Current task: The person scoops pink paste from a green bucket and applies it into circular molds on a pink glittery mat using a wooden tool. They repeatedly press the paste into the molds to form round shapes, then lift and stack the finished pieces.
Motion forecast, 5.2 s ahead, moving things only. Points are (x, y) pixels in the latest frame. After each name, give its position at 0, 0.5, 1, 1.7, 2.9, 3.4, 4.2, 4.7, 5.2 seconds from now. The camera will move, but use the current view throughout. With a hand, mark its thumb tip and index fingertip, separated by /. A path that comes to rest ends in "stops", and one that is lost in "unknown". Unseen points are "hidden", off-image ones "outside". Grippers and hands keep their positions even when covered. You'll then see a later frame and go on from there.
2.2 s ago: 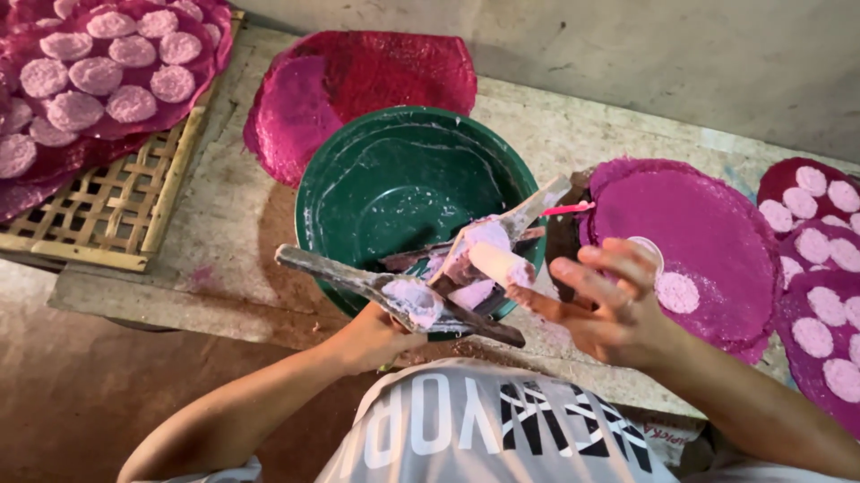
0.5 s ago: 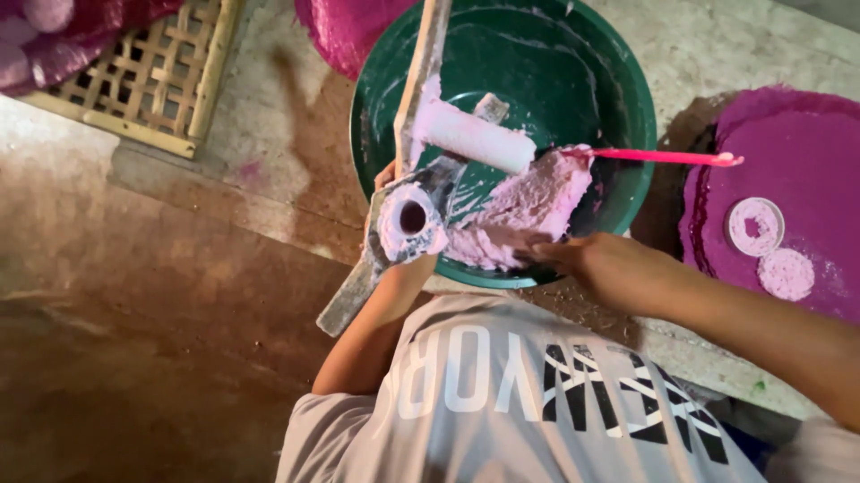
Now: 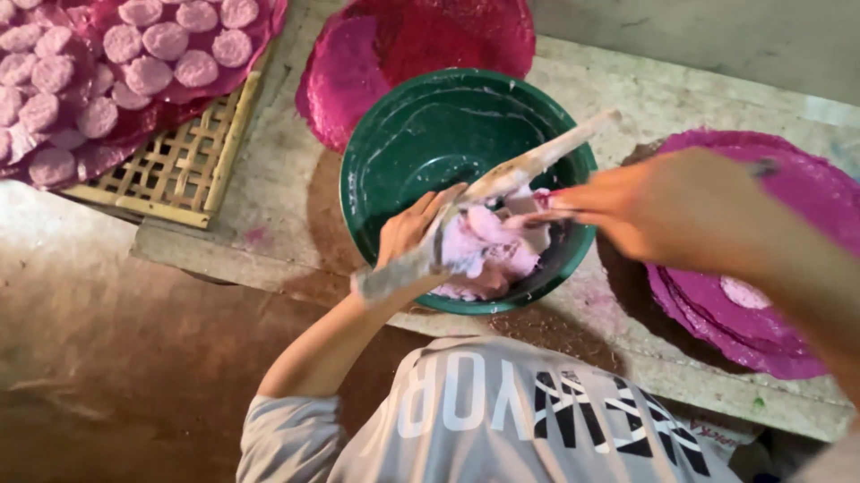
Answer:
wooden press half with brass cylinder: (450, 247) (455, 235) (441, 224) (426, 179) (362, 162) (625, 327) (840, 310) (785, 276) (780, 275)
wooden press plunger: (511, 177) (511, 167) (501, 141) (456, 81) (373, 58) (857, 326) outside (837, 265) (831, 264)
wooden-handled spatula: (564, 212) (611, 235) (617, 219) (499, 186) (514, 244) (556, 292) stops
left hand: (467, 251)/(459, 197) (474, 236)/(460, 184) (455, 213)/(442, 158) (440, 164)/(414, 134) (396, 185)/(387, 160) (624, 363)/(659, 321) (846, 343)/outside (735, 183)/(766, 181) (724, 180)/(753, 179)
right hand: (591, 228)/(564, 209) (604, 259)/(575, 227) (658, 251)/(617, 218) (521, 223)/(502, 183) (539, 267)/(531, 234) (840, 332)/(850, 265) outside/(836, 355) outside/(822, 333) (858, 293)/(832, 341)

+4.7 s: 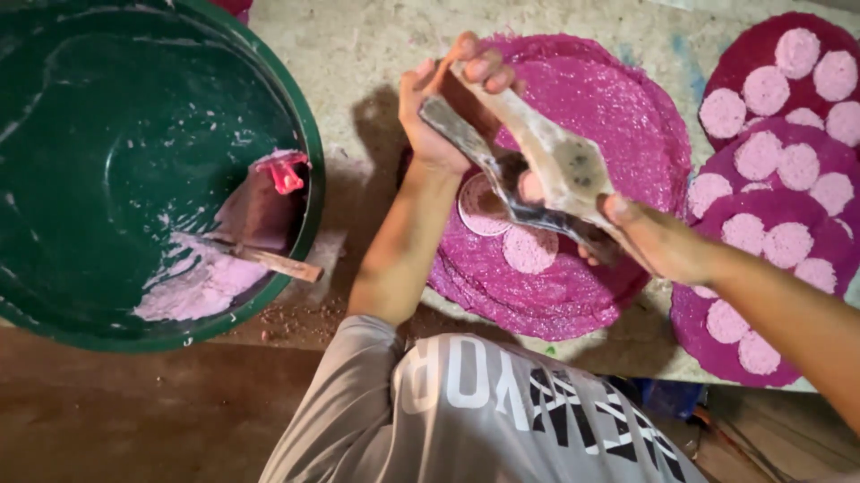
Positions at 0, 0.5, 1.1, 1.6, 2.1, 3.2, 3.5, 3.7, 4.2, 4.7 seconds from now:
wooden press half with brass cylinder: (517, 192) (514, 190) (505, 176) (641, 219) (699, 246) (675, 248) (535, 244) (517, 243) (473, 211) (482, 188)
wooden press plunger: (571, 170) (566, 169) (560, 170) (719, 261) (761, 295) (740, 294) (592, 227) (570, 225) (508, 182) (516, 166)
white ring mold: (486, 205) (486, 205) (486, 205) (480, 200) (496, 107) (475, 197) (475, 208) stops
round glittery magenta mat: (558, 181) (558, 181) (558, 181) (558, 181) (543, 173) (553, 174) stops
left hand: (425, 67)/(462, 60) (426, 61)/(459, 56) (414, 28)/(487, 32) (471, 238)/(487, 151) (463, 110)/(422, 39) (471, 237)/(473, 229) (461, 138)/(507, 116) (407, 106)/(485, 116) (354, 93)/(389, 108) (379, 72)/(411, 90)
right hand: (617, 202)/(585, 241) (599, 201)/(590, 252) (596, 208)/(545, 213) (706, 330)/(614, 256) (739, 364)/(659, 282) (721, 357)/(648, 281) (638, 287)/(564, 272) (599, 239)/(563, 283) (553, 195)/(556, 251) (559, 188)/(567, 224)

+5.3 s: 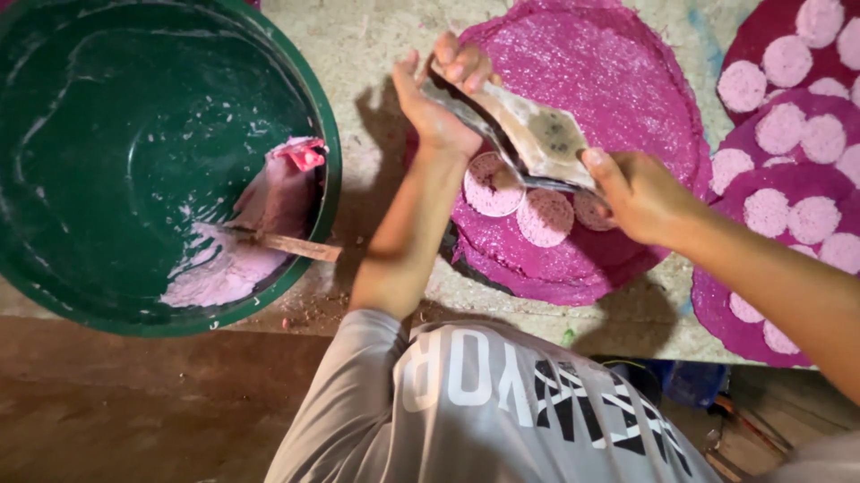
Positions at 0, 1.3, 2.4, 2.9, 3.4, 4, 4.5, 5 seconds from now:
wooden press half with brass cylinder: (513, 161) (689, 204) (687, 220) (684, 220) (683, 221) (682, 222) (677, 228) (587, 244)
wooden press plunger: (547, 137) (719, 223) (717, 240) (716, 240) (714, 240) (714, 241) (709, 245) (624, 270)
white ring mold: (493, 184) (495, 187) (493, 190) (488, 187) (490, 186) (489, 186) (485, 189) (478, 89)
left hand: (412, 55)/(442, 69) (492, 228)/(485, 144) (491, 229)/(477, 147) (463, 211)/(458, 200) (470, 190)/(471, 186) (446, 216)/(471, 204) (487, 227)/(471, 138) (554, 284)/(610, 199)
right hand: (588, 153)/(600, 209) (721, 282)/(668, 227) (718, 292)/(657, 249) (714, 293)/(659, 245) (712, 291)/(654, 250) (707, 292)/(650, 252) (704, 298)/(654, 251) (622, 328)/(615, 291)

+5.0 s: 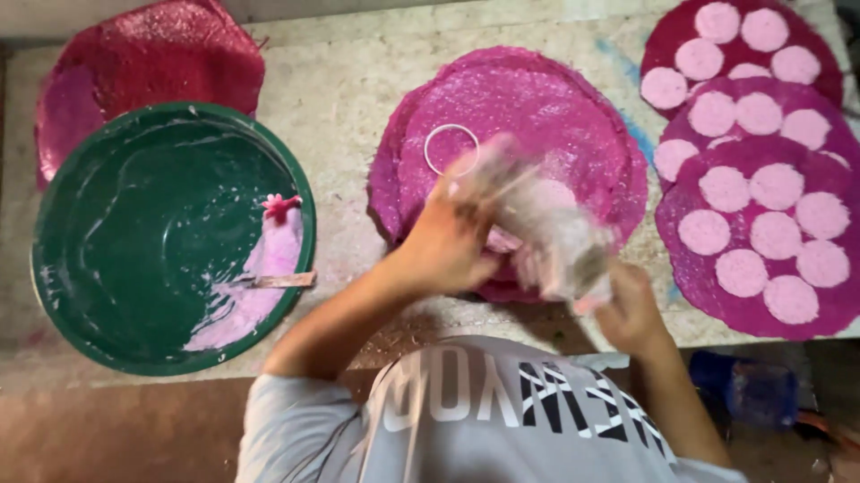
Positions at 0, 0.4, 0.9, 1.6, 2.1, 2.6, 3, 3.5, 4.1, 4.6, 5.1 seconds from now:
wooden press half with brass cylinder: (531, 235) (408, 408) (7, 439) (46, 315) (74, 320) (61, 318) outside (68, 268) (32, 259) (90, 247) (128, 270)
wooden press plunger: (575, 255) (442, 436) (267, 482) (20, 229) (55, 237) (44, 236) outside (60, 192) (0, 173) (24, 158) (133, 185)
wooden-handled spatula: (271, 282) (271, 282) (271, 282) (265, 247) (300, 215) (286, 277) (189, 246) (212, 227) (232, 221) (250, 213) (255, 231)
left hand: (512, 273)/(525, 189) (406, 408)/(418, 404) (231, 479)/(248, 445) (83, 294)/(68, 279) (98, 279)/(66, 259) (97, 278)/(50, 255) (23, 279)/outside (101, 263)/(87, 249) (63, 248)/(14, 213) (101, 251)/(61, 216) (108, 242)/(52, 194)
right hand: (579, 303)/(578, 278) (489, 457)/(469, 363) outside/(333, 418) (247, 260)/(237, 247) (262, 240)/(266, 232) (261, 301)/(264, 298) (79, 283)/(66, 272) (181, 267)/(149, 228) (231, 265)/(208, 238) (239, 258)/(229, 230) (201, 255)/(205, 246)

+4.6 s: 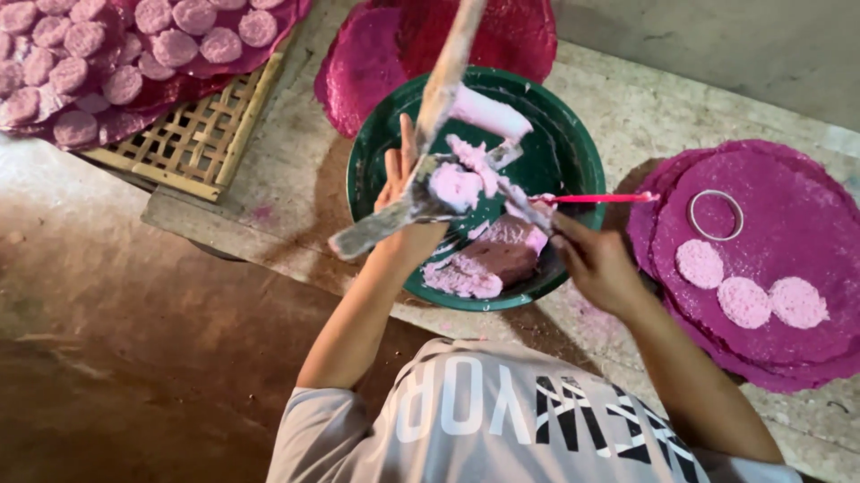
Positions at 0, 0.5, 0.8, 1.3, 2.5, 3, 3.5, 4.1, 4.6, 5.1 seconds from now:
wooden press half with brass cylinder: (443, 189) (458, 220) (463, 240) (466, 232) (366, 189) (384, 171) (419, 147) (368, 138) (432, 223) (342, 189)
wooden press plunger: (450, 101) (513, 155) (523, 196) (526, 186) (451, 149) (425, 78) (444, 55) (397, 49) (485, 169) (375, 108)
wooden-handled spatula: (527, 208) (561, 231) (574, 257) (581, 258) (571, 134) (542, 129) (497, 165) (485, 184) (571, 245) (563, 251)
left hand: (446, 195)/(443, 155) (447, 189)/(452, 137) (476, 254)/(475, 196) (476, 247)/(483, 188) (384, 234)/(392, 192) (410, 207)/(410, 157) (456, 177)/(448, 141) (406, 158)/(393, 130) (440, 230)/(438, 176) (420, 226)/(416, 194)
right hand: (556, 249)/(549, 221) (582, 241)/(565, 232) (557, 273)/(544, 245) (543, 262)/(543, 246) (620, 165)/(604, 128) (575, 164)/(565, 124) (513, 194)/(515, 157) (514, 216)/(504, 181) (500, 238)/(479, 201) (532, 256)/(508, 207)

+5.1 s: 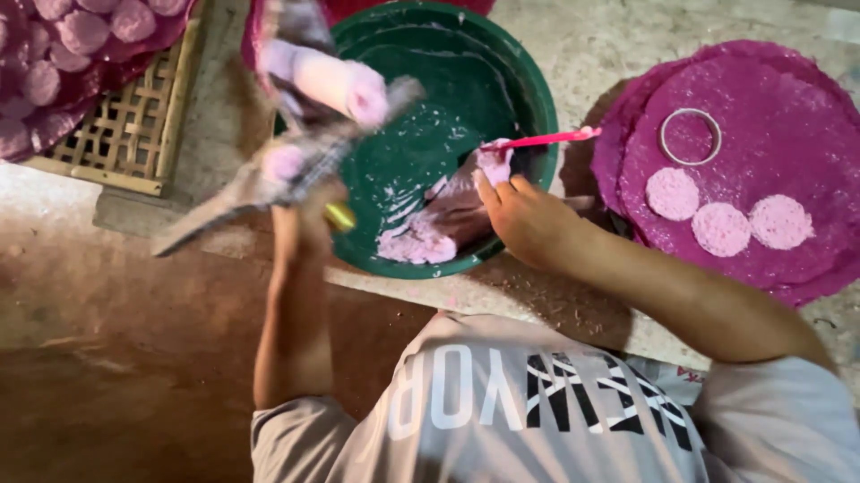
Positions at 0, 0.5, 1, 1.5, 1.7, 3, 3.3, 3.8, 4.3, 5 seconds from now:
wooden press half with brass cylinder: (286, 166) (605, 278) (712, 333) (786, 257) (855, 234) (739, 270) (782, 231) (723, 202) (734, 202) (727, 195)
wooden press plunger: (306, 70) (853, 265) outside outside outside (818, 262) outside (784, 194) (782, 187) (775, 183)
round glittery magenta mat: (736, 172) (736, 172) (736, 172) (736, 172) (712, 188) (793, 172) stops
left hand: (378, 196)/(370, 162) (625, 308)/(632, 270) (732, 349)/(744, 317) (720, 245)/(740, 186) (646, 145)/(622, 112) (697, 165)/(769, 134) (740, 144)/(780, 122) (656, 112)/(674, 112) (676, 109)/(696, 105) (671, 97)/(698, 95)
right hand: (503, 213)/(471, 163) outside/(824, 169) outside outside/(805, 286) outside/(812, 285) (850, 288)/(744, 304) outside/(824, 279) (844, 212)/(775, 230) (822, 212)/(805, 264) (809, 207)/(794, 263)

